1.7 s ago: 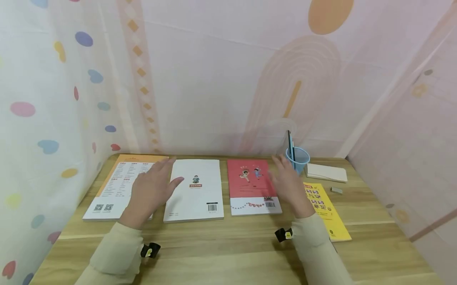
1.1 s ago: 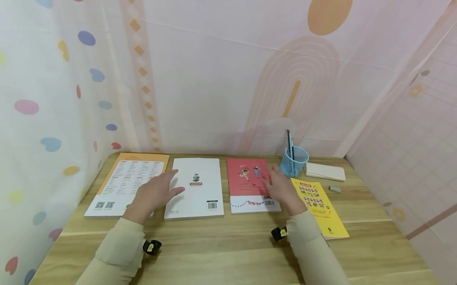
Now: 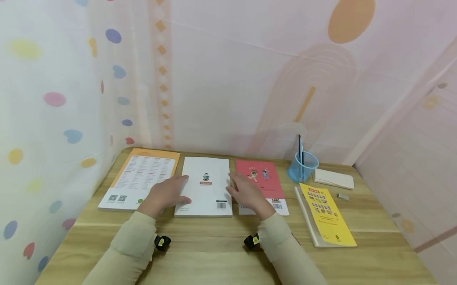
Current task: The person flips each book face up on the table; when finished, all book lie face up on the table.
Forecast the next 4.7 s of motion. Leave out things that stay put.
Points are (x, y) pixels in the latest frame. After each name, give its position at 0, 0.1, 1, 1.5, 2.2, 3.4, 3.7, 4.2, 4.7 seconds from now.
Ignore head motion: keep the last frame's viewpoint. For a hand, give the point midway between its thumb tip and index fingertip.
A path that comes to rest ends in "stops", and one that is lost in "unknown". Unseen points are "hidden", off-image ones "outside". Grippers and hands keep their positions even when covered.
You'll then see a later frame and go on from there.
left hand: (180, 188) (179, 188) (176, 198) (176, 202) (177, 199) stops
right hand: (218, 179) (214, 180) (209, 184) (209, 184) (209, 184) (217, 163) (215, 161) (215, 158) (218, 156)

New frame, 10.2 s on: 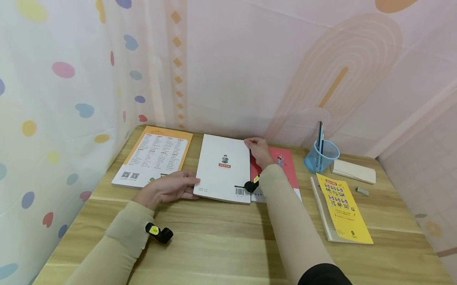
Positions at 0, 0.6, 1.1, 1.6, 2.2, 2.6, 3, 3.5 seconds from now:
white book with small cartoon figure: (224, 168) (223, 166) (223, 165) (223, 165) (222, 164) (222, 161) (225, 159) (224, 157)
left hand: (192, 180) (190, 177) (190, 177) (189, 177) (188, 176) (188, 174) (188, 172) (187, 170)
right hand: (234, 141) (234, 140) (235, 139) (234, 140) (233, 138) (237, 133) (241, 131) (244, 132)

